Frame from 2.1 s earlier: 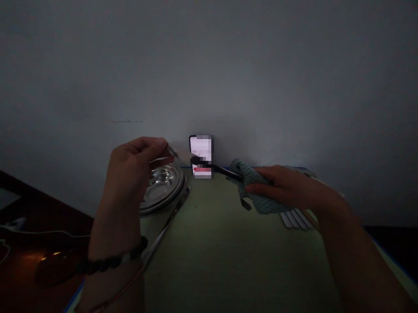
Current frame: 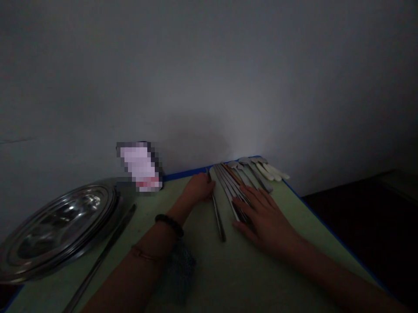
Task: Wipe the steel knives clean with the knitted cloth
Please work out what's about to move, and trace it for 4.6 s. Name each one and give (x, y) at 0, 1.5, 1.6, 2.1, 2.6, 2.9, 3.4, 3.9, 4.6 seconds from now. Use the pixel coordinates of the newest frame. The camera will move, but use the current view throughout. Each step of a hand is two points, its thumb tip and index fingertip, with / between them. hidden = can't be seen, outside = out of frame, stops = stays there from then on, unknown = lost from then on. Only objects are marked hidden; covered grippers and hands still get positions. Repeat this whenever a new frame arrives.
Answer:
steel table knife: (216, 206) (222, 200) stops
steel table knife: (103, 256) hidden hidden (118, 266) (134, 275) (148, 258) (154, 241) (152, 241) (155, 262)
blue-green knitted cloth: (178, 271) (178, 271) (178, 271) (186, 221) (190, 224) (194, 216) (190, 199) (192, 204) (177, 209)
left hand: (216, 185)/(214, 182) (178, 211)/(184, 195) (153, 230)/(164, 213) (117, 284)/(133, 257) (142, 264)/(143, 262) (156, 236)/(154, 252) (160, 224)/(161, 239) (159, 224)/(160, 238) (167, 233)/(171, 246)
right hand: (236, 224)/(234, 202) (212, 261)/(203, 229) (191, 293)/(178, 253) (194, 235)/(197, 229) (195, 245)/(190, 235) (194, 233)/(193, 213) (179, 213)/(192, 188) (187, 198)/(193, 188) (166, 217)/(168, 208)

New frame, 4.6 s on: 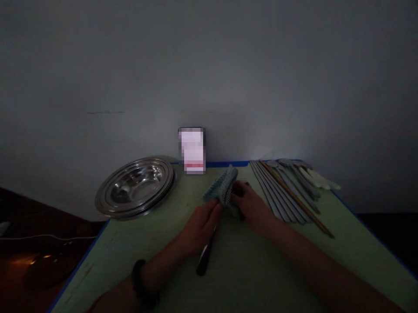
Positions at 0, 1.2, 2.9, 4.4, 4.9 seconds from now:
steel table knife: (214, 226) (227, 214) (218, 212) (233, 166) (216, 161)
blue-green knitted cloth: (223, 190) (237, 195) hidden (274, 158) (267, 151)
left hand: (223, 205)/(223, 218) (230, 216)/(227, 229) (225, 209)/(224, 227) (213, 159)/(212, 195) (203, 170)/(191, 191)
right hand: (223, 192)/(223, 185) (243, 180)/(236, 191) unknown

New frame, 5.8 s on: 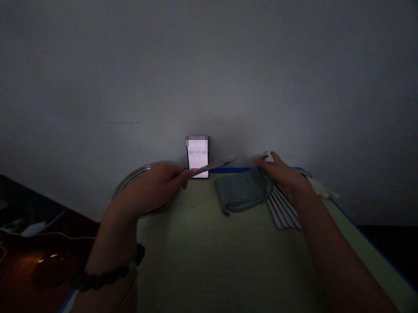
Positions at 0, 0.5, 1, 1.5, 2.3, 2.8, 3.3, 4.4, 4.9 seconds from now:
steel table knife: (201, 170) (199, 172) (209, 191) (200, 182) (205, 189) (209, 190) (213, 191) hidden (213, 190)
blue-green knitted cloth: (244, 190) (237, 190) (236, 191) (232, 201) (227, 196) (246, 202) (254, 209) (235, 220) (256, 208)
left hand: (195, 175)/(181, 191) (196, 174)/(188, 191) (206, 197)/(205, 206) (198, 185)/(196, 196) (204, 187)/(200, 198) unknown
right hand: (256, 158)/(265, 155) (258, 167)/(260, 165) (250, 160)/(255, 161) (237, 192)/(246, 194) (226, 183)/(229, 189) (235, 192)/(240, 197) (241, 196)/(247, 201) (211, 205)/(222, 209) (237, 196)/(246, 203)

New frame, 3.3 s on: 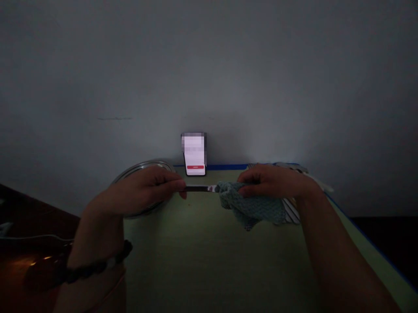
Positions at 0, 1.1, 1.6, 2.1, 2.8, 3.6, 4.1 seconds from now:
steel table knife: (209, 189) hidden (210, 188) (209, 187) (209, 187) (192, 175) (201, 151)
blue-green knitted cloth: (251, 206) (232, 217) (253, 204) (266, 206) (268, 203) (252, 174) (249, 145)
left hand: (186, 186)/(181, 200) (198, 198)/(191, 211) (177, 186)/(168, 199) unknown
right hand: (238, 193)/(244, 197) (208, 203)/(219, 207) (234, 193)/(243, 200) (245, 194)/(255, 201) (243, 190)/(251, 198) (243, 161)/(242, 170) (263, 134)/(254, 129)

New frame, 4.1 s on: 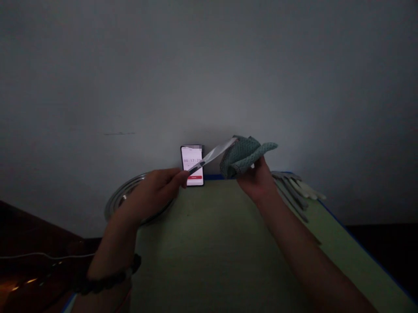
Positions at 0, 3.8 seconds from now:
steel table knife: (200, 164) (225, 202)
blue-green knitted cloth: (244, 156) (225, 179)
left hand: (190, 176)/(185, 190) (226, 213)/(221, 220)
right hand: (256, 147)/(248, 143) (230, 168)/(226, 169)

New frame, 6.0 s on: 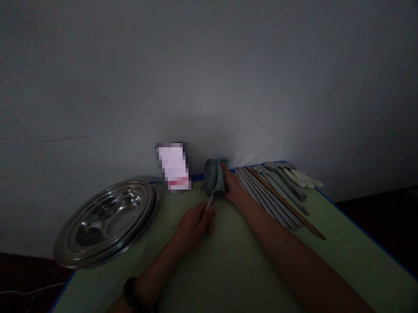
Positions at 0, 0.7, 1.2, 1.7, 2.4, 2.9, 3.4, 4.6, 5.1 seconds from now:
blue-green knitted cloth: (215, 177) (223, 177) (221, 177) (220, 177) (219, 176) stops
left hand: (213, 207)/(211, 223) (221, 222)/(212, 231) stops
right hand: (220, 163)/(215, 166) (231, 162)/(223, 167) (227, 161)/(219, 167) (227, 161)/(218, 165) (226, 162)/(216, 165) stops

